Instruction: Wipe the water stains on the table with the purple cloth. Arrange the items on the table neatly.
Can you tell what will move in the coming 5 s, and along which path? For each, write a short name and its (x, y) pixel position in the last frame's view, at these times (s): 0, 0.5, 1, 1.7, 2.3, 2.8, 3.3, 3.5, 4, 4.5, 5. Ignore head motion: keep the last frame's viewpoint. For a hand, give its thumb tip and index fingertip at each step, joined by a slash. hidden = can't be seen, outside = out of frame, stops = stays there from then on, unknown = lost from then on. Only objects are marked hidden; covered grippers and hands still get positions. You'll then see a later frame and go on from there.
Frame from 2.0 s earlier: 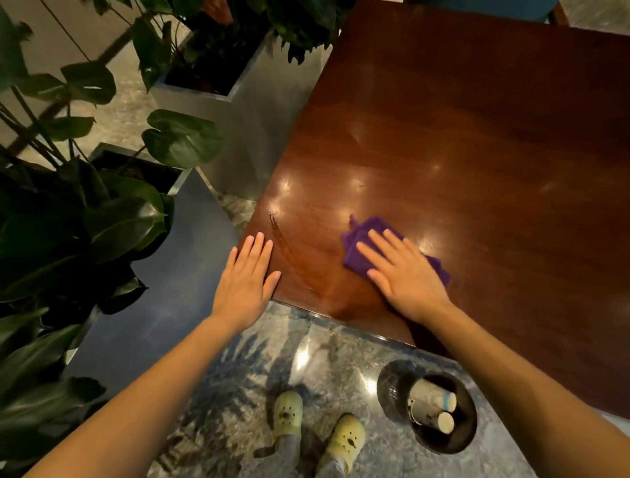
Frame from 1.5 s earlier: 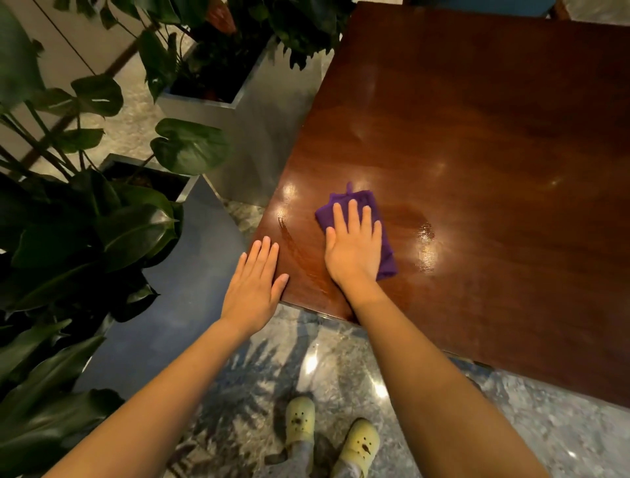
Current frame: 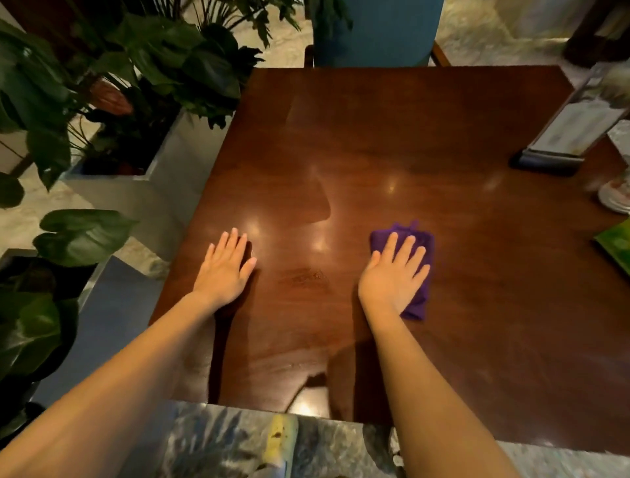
purple cloth: (403, 270) (321, 226) (364, 213) (221, 308) (260, 365) (272, 367) (369, 323) (460, 314) outside outside outside
left hand: (253, 257)/(243, 232) (250, 217)/(248, 194) (250, 218)/(248, 196) (138, 394)/(135, 358) (208, 386)/(204, 347) (242, 376)/(248, 327) (340, 313)/(345, 298) (432, 301)/(434, 280) outside outside outside
right hand: (376, 255)/(395, 236) (297, 232)/(303, 222) (338, 208)/(347, 191) (184, 329)/(191, 309) (233, 405)/(215, 361) (285, 377)/(288, 341) (405, 340)/(407, 331) (512, 332)/(525, 313) outside outside outside

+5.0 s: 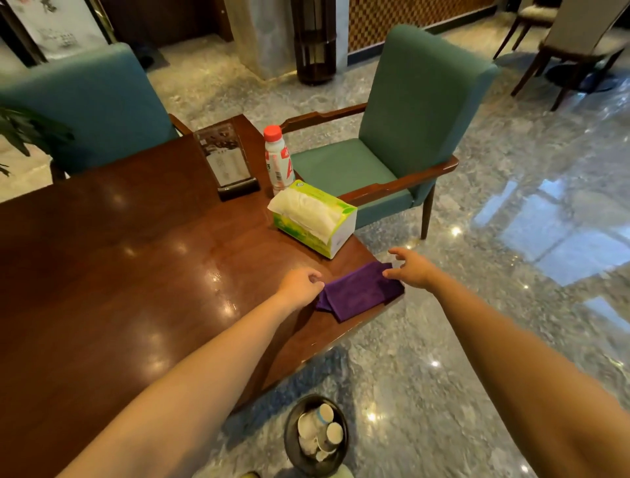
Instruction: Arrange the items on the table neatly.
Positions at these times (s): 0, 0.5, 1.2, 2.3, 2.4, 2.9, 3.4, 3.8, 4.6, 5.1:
white bottle with red cap: (279, 161) (279, 161) (279, 161) (231, 173) (204, 179) outside outside outside outside outside
green tissue pack: (313, 218) (313, 218) (311, 221) (299, 210) (284, 209) (138, 248) (56, 279) (44, 287) stops
left hand: (322, 283)/(319, 276) (284, 227)/(277, 218) (277, 175)/(255, 146) (234, 173)/(224, 152) (208, 179)/(193, 156) outside outside outside outside (60, 233)/(61, 218)
right hand: (381, 273)/(390, 250) (339, 220)/(358, 200) (290, 217)/(313, 176) (283, 218)/(287, 173) (267, 221)/(267, 174) (125, 268)/(100, 215) (40, 300)/(10, 256) (31, 303)/(2, 267) (27, 299)/(12, 252) (116, 233)/(116, 191)

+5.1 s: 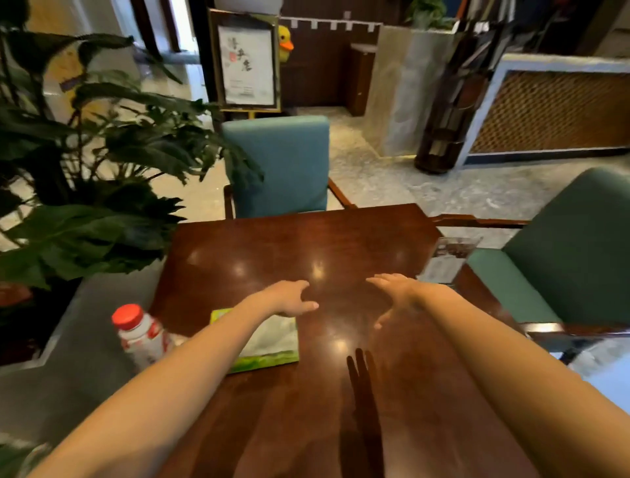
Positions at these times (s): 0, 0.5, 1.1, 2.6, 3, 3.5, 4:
clear acrylic sign stand with black base: (446, 263) (446, 263) (441, 269) (346, 310) (335, 336) (187, 401) (156, 412)
left hand: (318, 303)/(306, 281) (434, 286)/(414, 258) (432, 277)/(429, 272) (337, 320)/(332, 311) (326, 347)/(324, 335) (178, 412)/(183, 393) (145, 426)/(153, 409)
right hand: (373, 325)/(365, 274) (484, 251)/(478, 219) (457, 248)/(444, 242) (346, 287)/(336, 284) (329, 310)/(319, 308) (168, 381)/(164, 376) (127, 401)/(130, 386)

